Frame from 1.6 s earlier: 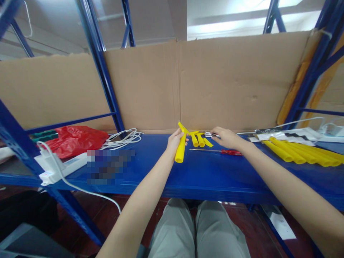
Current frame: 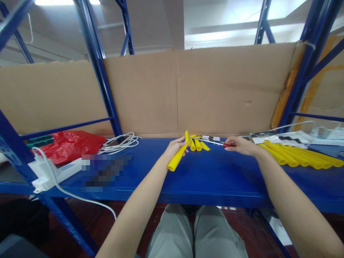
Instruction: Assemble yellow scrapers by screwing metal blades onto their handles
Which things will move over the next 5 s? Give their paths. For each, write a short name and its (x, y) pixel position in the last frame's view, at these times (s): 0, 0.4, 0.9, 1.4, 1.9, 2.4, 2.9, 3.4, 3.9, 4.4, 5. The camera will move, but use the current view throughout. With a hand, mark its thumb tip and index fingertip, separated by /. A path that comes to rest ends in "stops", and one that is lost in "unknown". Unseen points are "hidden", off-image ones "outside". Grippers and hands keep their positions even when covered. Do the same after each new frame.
right hand: (222, 149)/(226, 147) (223, 149)/(226, 147) (222, 150)/(226, 148) (223, 149)/(226, 147) (223, 150)/(226, 148) (223, 150)/(226, 147) (223, 152)/(226, 152) stops

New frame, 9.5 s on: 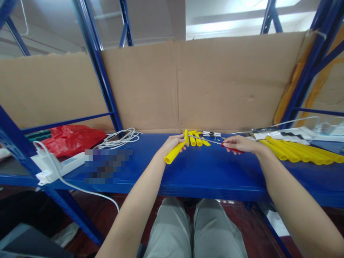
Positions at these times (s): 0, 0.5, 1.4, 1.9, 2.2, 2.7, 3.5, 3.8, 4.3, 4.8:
red-handled screwdriver: (219, 143) (213, 141) (212, 140) (212, 139) (212, 137) (213, 139) (212, 141) stops
left hand: (185, 141)/(186, 134) (180, 142)/(181, 135) stops
right hand: (222, 145)/(227, 151) (217, 144)/(221, 144) (217, 143)/(218, 141) (217, 141)/(218, 138) (217, 140)/(217, 140) (218, 141)/(218, 140) (217, 144)/(218, 142) (215, 144)/(215, 145) stops

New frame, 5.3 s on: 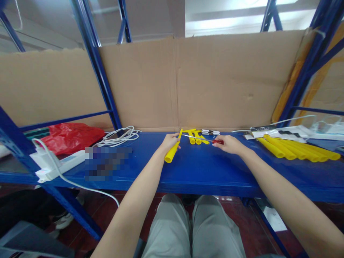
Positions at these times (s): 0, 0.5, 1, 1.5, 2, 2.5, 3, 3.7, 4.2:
yellow scraper: (174, 148) (174, 147) (171, 149) (169, 149) (169, 149) (169, 148) (169, 149) (169, 150) (167, 148)
red-handled screwdriver: (210, 140) (210, 141) (208, 140) (206, 140) (207, 140) (207, 140) (207, 140) (205, 143) (219, 140)
left hand: (179, 140)/(179, 133) (180, 139)/(179, 132) (177, 139)/(176, 132) (176, 139)/(174, 131) (176, 139)/(173, 131) (177, 138)/(174, 131) (176, 139)/(175, 132) (176, 139)/(175, 133) (170, 138)/(169, 131)
right hand: (213, 144)/(216, 145) (213, 144)/(214, 144) (212, 143)/(213, 142) (212, 142)/(212, 140) (210, 142)/(211, 139) (210, 141)/(210, 141) (211, 142)/(212, 142) (209, 146)/(211, 146) (217, 144)/(221, 142)

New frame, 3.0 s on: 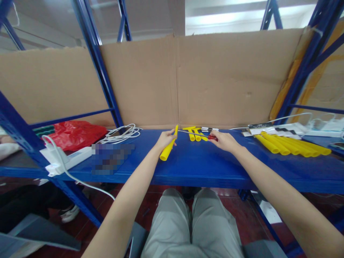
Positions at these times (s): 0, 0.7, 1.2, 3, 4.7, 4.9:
yellow scraper: (170, 145) (170, 146) (167, 144) (173, 147) (181, 146) (181, 146)
red-handled screwdriver: (206, 137) (204, 140) (217, 137) (235, 142) (229, 139) (229, 139)
left hand: (176, 136)/(175, 129) (176, 136)/(175, 130) (171, 135)/(170, 129) (177, 142)/(177, 137) (175, 137)/(179, 135) (176, 138)/(181, 136)
right hand: (210, 139)/(211, 138) (208, 142)/(210, 143) (216, 140)/(220, 139) (240, 139)/(237, 138) unknown

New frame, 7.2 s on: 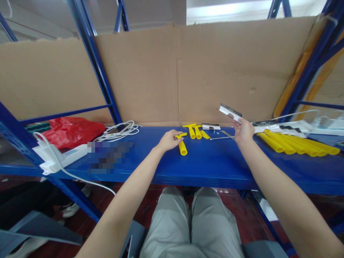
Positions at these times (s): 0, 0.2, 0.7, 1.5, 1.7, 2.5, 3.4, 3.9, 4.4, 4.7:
yellow scraper: (182, 144) (182, 144) (181, 144) (175, 142) (173, 141) (172, 132) (170, 131) (178, 134) (187, 138) (188, 138)
black and white card sleeve: (231, 113) (229, 111) (225, 114) (222, 115) (222, 115) (205, 121) (184, 132) stops
left hand: (181, 138)/(184, 133) (188, 143)/(187, 139) (183, 141)/(178, 138) (180, 140)/(176, 134) (177, 139)/(178, 133) (175, 126)/(173, 121) (172, 127)/(167, 123) (176, 128)/(174, 127) (177, 126)/(177, 129) (170, 125)/(172, 126)
right hand: (237, 118)/(237, 117) (233, 118)/(235, 118) (229, 121)/(233, 119) (226, 121)/(230, 120) (226, 121)/(230, 120) (211, 121)/(214, 122) (191, 130)/(196, 132) stops

